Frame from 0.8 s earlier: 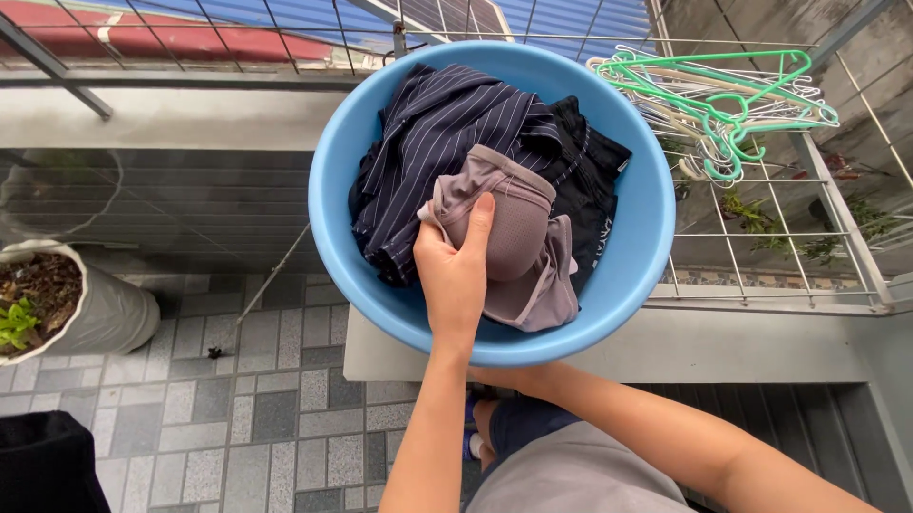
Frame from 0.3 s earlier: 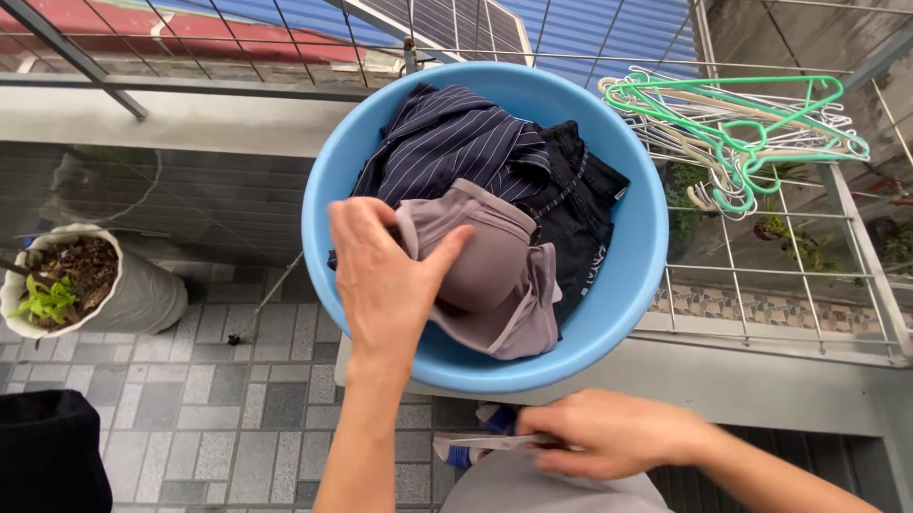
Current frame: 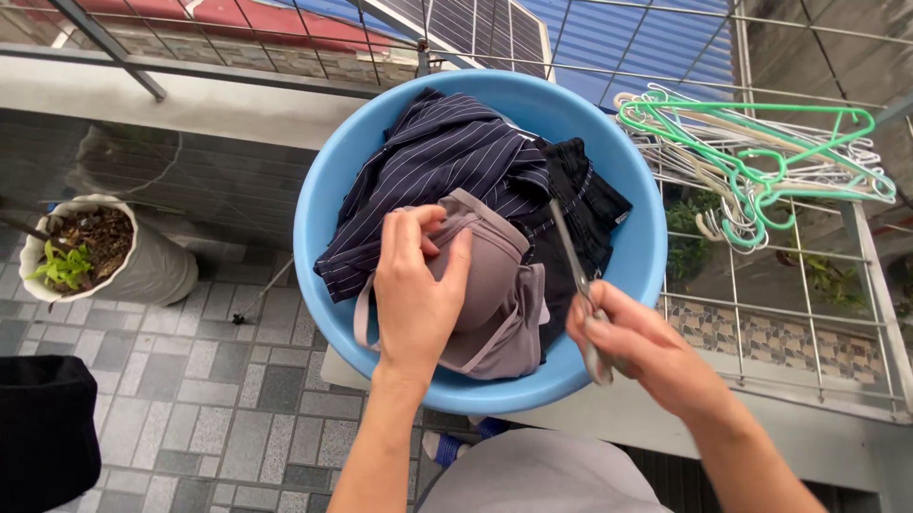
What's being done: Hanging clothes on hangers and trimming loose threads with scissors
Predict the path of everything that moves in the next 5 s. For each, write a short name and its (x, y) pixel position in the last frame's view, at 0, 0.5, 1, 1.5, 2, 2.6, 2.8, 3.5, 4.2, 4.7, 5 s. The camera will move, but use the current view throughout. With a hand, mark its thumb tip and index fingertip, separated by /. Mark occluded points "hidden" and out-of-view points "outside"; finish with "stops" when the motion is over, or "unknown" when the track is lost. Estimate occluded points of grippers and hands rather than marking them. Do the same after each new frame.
gray-handled scissors: (582, 289) (561, 264) (566, 258) (590, 246) (547, 215) (559, 209) (559, 213) (583, 281) (534, 272) (558, 228) (559, 229)
left hand: (463, 237)/(443, 223) (473, 223)/(467, 232) (492, 233)/(482, 231) (482, 228)/(471, 226) (517, 259)/(484, 239) (517, 236)/(511, 237) (524, 235)/(518, 231) (475, 222)/(481, 231) (474, 226)/(479, 235) (494, 228)/(496, 230) (510, 230)/(509, 224)
right hand: (582, 338)/(578, 342) (568, 276)/(523, 274) (574, 286)/(539, 281) (582, 265)/(545, 246) (518, 244)/(513, 246) (529, 237)/(523, 245) (527, 238)/(523, 246) (608, 331)/(549, 285) (565, 310)/(510, 271) (568, 273)/(543, 229) (574, 277)/(539, 232)

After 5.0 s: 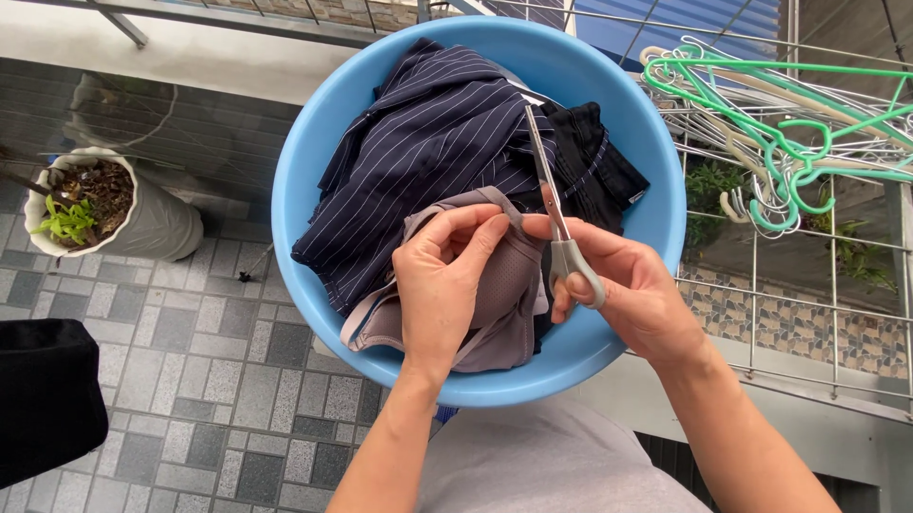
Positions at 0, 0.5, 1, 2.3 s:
gray-handled scissors: (558, 222) (557, 225) (590, 270) (660, 393)
left hand: (503, 220)/(503, 213) (494, 217)/(498, 224) (475, 216)/(483, 223) (492, 212)/(500, 221)
right hand: (570, 281)/(536, 221) (566, 283)/(529, 224) (648, 329)/(556, 276) (682, 444)/(627, 382)

